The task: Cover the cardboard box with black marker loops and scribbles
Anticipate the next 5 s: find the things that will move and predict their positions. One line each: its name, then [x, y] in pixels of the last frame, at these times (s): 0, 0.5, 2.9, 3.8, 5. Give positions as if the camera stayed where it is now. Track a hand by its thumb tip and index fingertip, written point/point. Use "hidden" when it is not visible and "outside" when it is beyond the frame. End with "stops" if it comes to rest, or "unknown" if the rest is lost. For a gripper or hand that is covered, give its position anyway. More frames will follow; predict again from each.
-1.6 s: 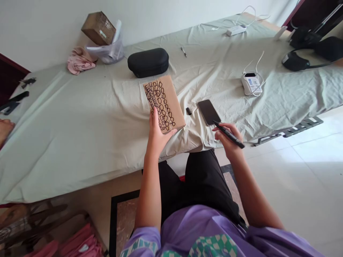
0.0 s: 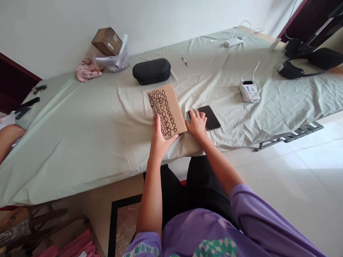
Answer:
cardboard box with black loops and scribbles: [167, 111] [167, 112] [164, 109] [167, 112] [172, 122]
black smartphone: [210, 118] [210, 118] [188, 145] [212, 122] [212, 122]
left hand: [176, 135]/[158, 112] [177, 135]/[158, 112] [178, 134]/[158, 114] [177, 138]/[157, 116] [165, 133]/[160, 124]
right hand: [187, 120]/[190, 110] [199, 114]/[205, 107] [194, 132]/[186, 135] [194, 116]/[192, 112] unknown

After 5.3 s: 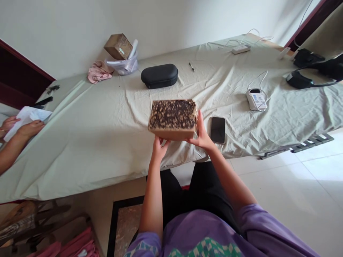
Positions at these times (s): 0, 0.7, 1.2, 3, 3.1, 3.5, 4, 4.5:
cardboard box with black loops and scribbles: [173, 120] [175, 125] [175, 126] [181, 131] [181, 131] [181, 130] [175, 115] [177, 117]

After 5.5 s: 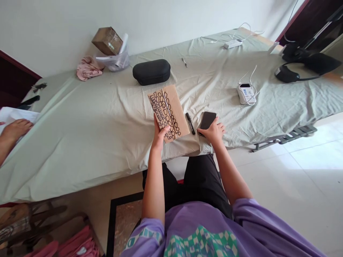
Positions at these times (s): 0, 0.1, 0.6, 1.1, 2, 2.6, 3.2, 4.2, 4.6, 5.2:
black marker: [190, 124] [190, 124] [190, 124] [190, 124] [195, 115] [195, 129] [202, 107] [183, 98] [211, 122] [199, 131]
black marker cap: [188, 116] [188, 116] [188, 116] [188, 116] [193, 111] [189, 121] stops
left hand: [169, 125]/[156, 112] [170, 125]/[156, 112] [170, 126]/[156, 112] [170, 126]/[157, 112] [169, 127]/[158, 113] [170, 127]/[158, 113] [169, 127]/[158, 114] stops
right hand: [198, 130]/[218, 118] [198, 129]/[217, 118] [203, 127]/[215, 122] [203, 127]/[215, 121] [193, 114]/[191, 118] [192, 128]/[188, 114] [192, 97]/[186, 98] [173, 89]/[175, 95] [206, 122]/[202, 115] [202, 136]/[198, 129]

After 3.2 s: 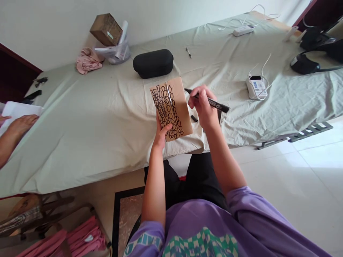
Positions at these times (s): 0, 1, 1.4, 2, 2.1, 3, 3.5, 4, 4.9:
black marker: [209, 101] [187, 92] [218, 119] [203, 127] [203, 127] [195, 117] [201, 121] [196, 116] [189, 110]
black marker cap: [194, 119] [194, 119] [194, 119] [194, 119] [194, 119] [193, 113] [206, 116] hidden hidden
right hand: [198, 90]/[191, 91] [176, 81]/[179, 88] [212, 118]/[207, 110] [206, 133]/[203, 126] [207, 132]/[203, 124] [195, 118]/[193, 117] [210, 108]/[202, 118] unknown

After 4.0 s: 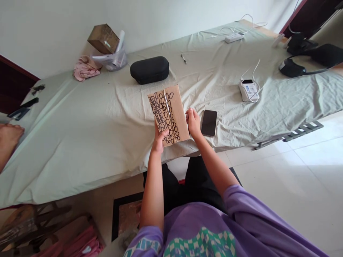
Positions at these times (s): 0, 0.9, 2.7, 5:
cardboard box with black loops and scribbles: [169, 115] [169, 114] [161, 104] [164, 116]
black marker: [191, 121] [183, 115] stops
black smartphone: [209, 123] [211, 119] [175, 119] [209, 125]
left hand: [167, 130]/[162, 118] [168, 129]/[162, 117] [168, 126]/[163, 117] [159, 129]/[158, 123]

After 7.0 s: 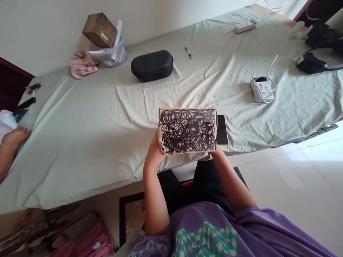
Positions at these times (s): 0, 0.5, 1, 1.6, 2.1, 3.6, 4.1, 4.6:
cardboard box with black loops and scribbles: [188, 131] [166, 128] [163, 123] [166, 117] stops
black marker: [192, 119] [192, 119] [192, 119] [192, 119] [195, 118] [187, 105] [186, 108] [185, 109]
left hand: [176, 147]/[166, 126] [153, 134]/[150, 123] unknown

